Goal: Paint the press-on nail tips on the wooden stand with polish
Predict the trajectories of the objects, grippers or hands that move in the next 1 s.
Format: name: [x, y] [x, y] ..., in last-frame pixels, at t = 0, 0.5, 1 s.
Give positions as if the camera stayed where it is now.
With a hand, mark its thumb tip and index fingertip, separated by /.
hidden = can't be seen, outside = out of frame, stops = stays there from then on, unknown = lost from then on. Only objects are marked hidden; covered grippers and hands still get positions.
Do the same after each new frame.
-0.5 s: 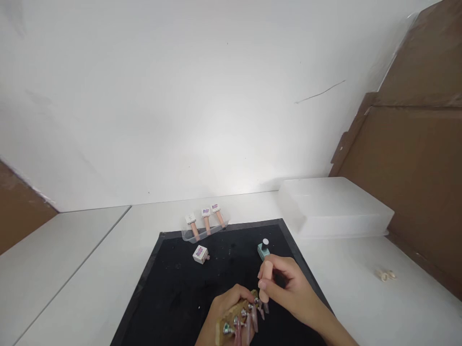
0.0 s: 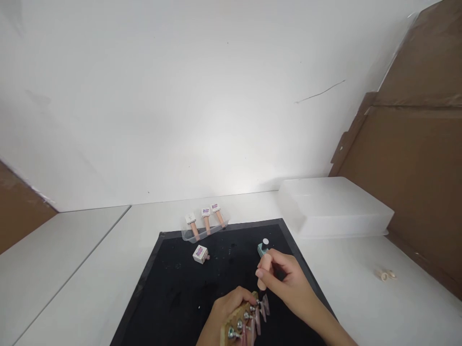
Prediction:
wooden stand with press-on nail tips: [243, 318] [245, 318] [224, 300]
left hand: [252, 329]/[253, 311] [252, 328]/[253, 311] [242, 307]/[238, 299]
right hand: [256, 268]/[270, 284] [253, 274]/[272, 286] [269, 256]/[264, 266]

